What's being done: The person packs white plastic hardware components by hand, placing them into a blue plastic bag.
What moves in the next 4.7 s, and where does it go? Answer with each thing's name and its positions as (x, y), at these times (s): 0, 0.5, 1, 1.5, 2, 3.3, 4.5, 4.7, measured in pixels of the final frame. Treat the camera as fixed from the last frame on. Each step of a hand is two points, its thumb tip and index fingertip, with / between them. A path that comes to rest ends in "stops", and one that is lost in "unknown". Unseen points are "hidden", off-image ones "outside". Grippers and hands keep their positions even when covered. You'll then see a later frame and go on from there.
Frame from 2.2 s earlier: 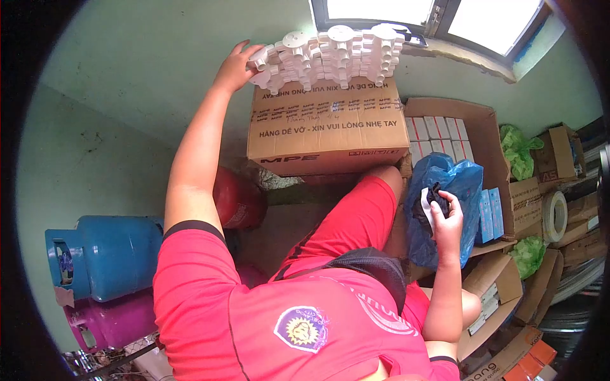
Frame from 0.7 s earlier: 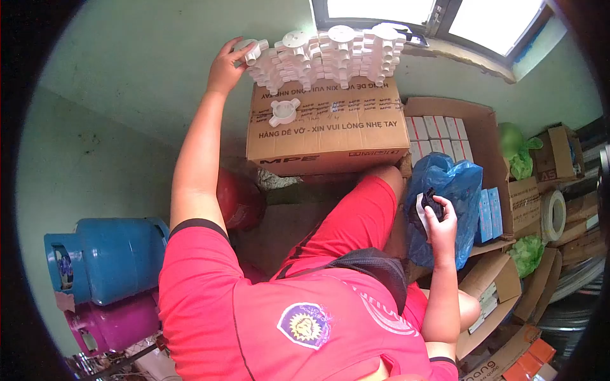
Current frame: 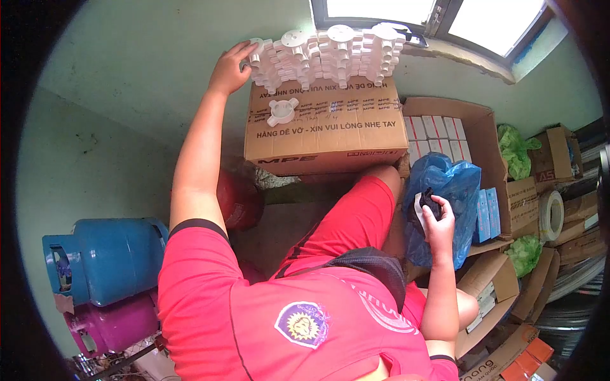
white round plastic junction box: (282, 111) (282, 111) (282, 111) (282, 111) (282, 111) (291, 123) (248, 37) (250, 38)
left hand: (246, 65)/(256, 42) (265, 84)/(259, 64) (255, 62)/(249, 50) (255, 62)/(251, 52) (256, 64)/(249, 54) (299, 126)/(288, 112) (249, 43)/(246, 28) (249, 44)/(248, 30)

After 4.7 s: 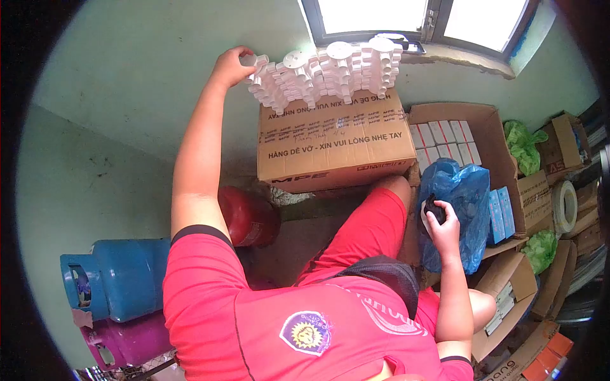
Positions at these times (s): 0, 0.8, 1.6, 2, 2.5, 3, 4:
black cloth with white trim: (433, 212) (427, 211) (429, 209) (543, 220) (548, 265) (541, 265) (500, 245)
left hand: (252, 68)/(250, 54) (257, 65)/(253, 51) (260, 43)/(247, 34) (446, 232)/(446, 227) (457, 183)/(453, 176) (458, 189)/(454, 184) (490, 220)/(484, 235)
right hand: (430, 213)/(437, 204) (423, 213)/(429, 202) (426, 209)/(432, 201) (553, 244)/(549, 215) (550, 257)/(554, 245) (555, 278)/(555, 251) (503, 254)/(509, 246)

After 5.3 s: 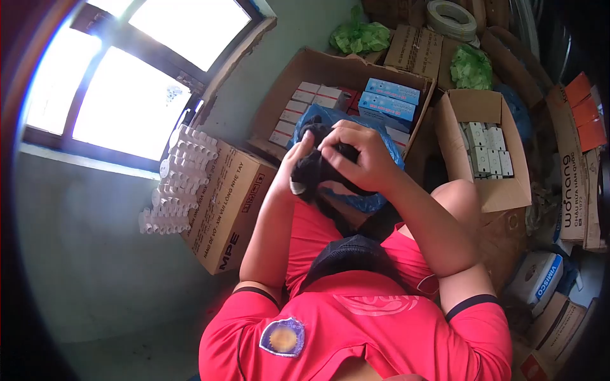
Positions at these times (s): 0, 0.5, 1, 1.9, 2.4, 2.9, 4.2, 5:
black cloth with white trim: (319, 164) (345, 152) (315, 134) (326, 137) (307, 141) (304, 168) (309, 140) (307, 143)
white round plastic junction box: (305, 157) (339, 172) (291, 123) (312, 149) (286, 146) (257, 165) (147, 192) (150, 192)
left hand: (305, 130)/(326, 140) (326, 152)/(334, 163) (294, 131)/(304, 122) (303, 157)/(323, 148) (274, 136)/(272, 138) (269, 180)/(251, 142) (156, 201)/(143, 185) (159, 201)/(147, 184)
right hand: (329, 155)/(326, 145) (338, 116)/(334, 127) (314, 136)/(317, 118) (313, 151)/(321, 130) (301, 146)/(301, 129) (299, 154)/(286, 153) (309, 118)/(297, 119) (307, 122)/(295, 122)

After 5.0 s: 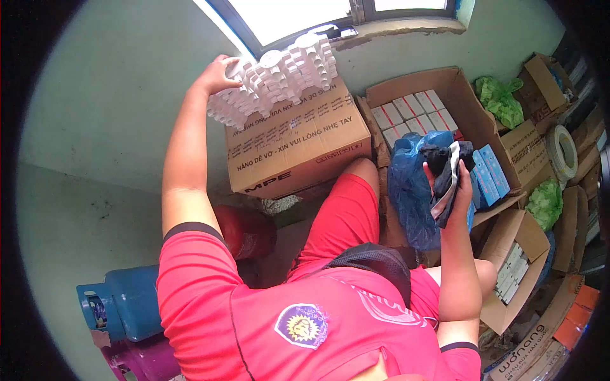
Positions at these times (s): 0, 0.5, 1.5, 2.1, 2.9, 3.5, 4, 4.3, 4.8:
black cloth with white trim: (446, 175) (448, 175) (443, 177) (441, 178) (437, 179) (433, 181) (432, 180) (454, 175) (513, 209)
left hand: (238, 86)/(238, 59) (239, 88)/(240, 58) (238, 93)/(243, 59) (237, 92)/(243, 59) (254, 96)/(245, 57) (251, 98)/(248, 57) (251, 97)/(249, 56) (267, 88)/(249, 50) (369, 235)/(377, 218)
right hand: (463, 162)/(451, 150) (464, 161)/(454, 149) (460, 162)/(450, 153) (457, 162)/(447, 154) (453, 163)/(444, 155) (449, 163)/(438, 157) (449, 163)/(437, 156) (472, 160)/(462, 152) (529, 200)/(529, 185)

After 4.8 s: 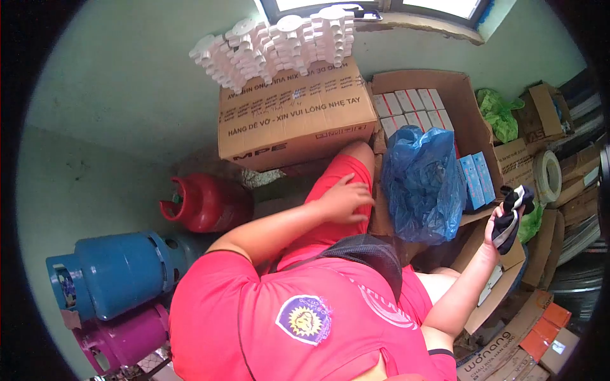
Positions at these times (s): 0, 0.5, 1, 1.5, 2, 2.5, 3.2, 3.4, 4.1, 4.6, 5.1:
black cloth with white trim: (511, 215) (519, 280) (475, 342) (511, 302) (498, 198) (482, 194) stops
blue plastic bag: (422, 183) (422, 183) (422, 183) (422, 183) (422, 183) (445, 175) (415, 205) (289, 243) (114, 236) (99, 218) (91, 232)
left hand: (362, 220)/(372, 204) (381, 184)/(380, 171) (395, 177)/(391, 156) (391, 176)/(394, 139) (392, 170)/(395, 139) (449, 147)/(467, 124) (354, 200)/(363, 193) (339, 202)/(341, 202) (228, 214)/(270, 176) (246, 262)/(327, 210) (228, 265)/(306, 204)
right hand: (520, 211)/(522, 198) (534, 287)/(529, 267) (475, 347)/(478, 340) (519, 311)/(517, 302) (512, 208)/(500, 213) (430, 230)/(437, 225) (501, 241)/(505, 241) (473, 282)/(476, 283) (447, 300)/(454, 304) (447, 308)/(451, 313) (445, 284)/(451, 292)

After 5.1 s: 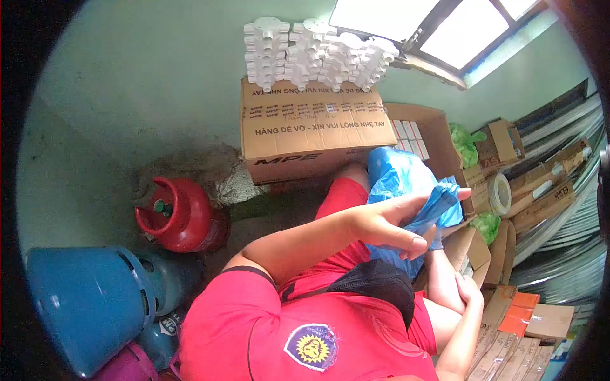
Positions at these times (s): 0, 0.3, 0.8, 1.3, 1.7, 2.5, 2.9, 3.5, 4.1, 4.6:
blue plastic bag: (405, 205) (373, 221) (347, 262) (322, 235) (286, 325) (233, 270) (194, 260) hidden (260, 244) (250, 231)
left hand: (422, 253)/(457, 194) (286, 282)/(332, 155) (204, 376)/(228, 317) unknown
right hand: (455, 274)/(456, 282) (433, 246)/(435, 254) (435, 237)/(436, 244) (432, 241)/(435, 244) (421, 233)/(426, 235) (362, 242)/(341, 224) (326, 224)/(317, 200) (221, 252)/(202, 243) (400, 214)/(406, 211) (408, 173)/(409, 174)

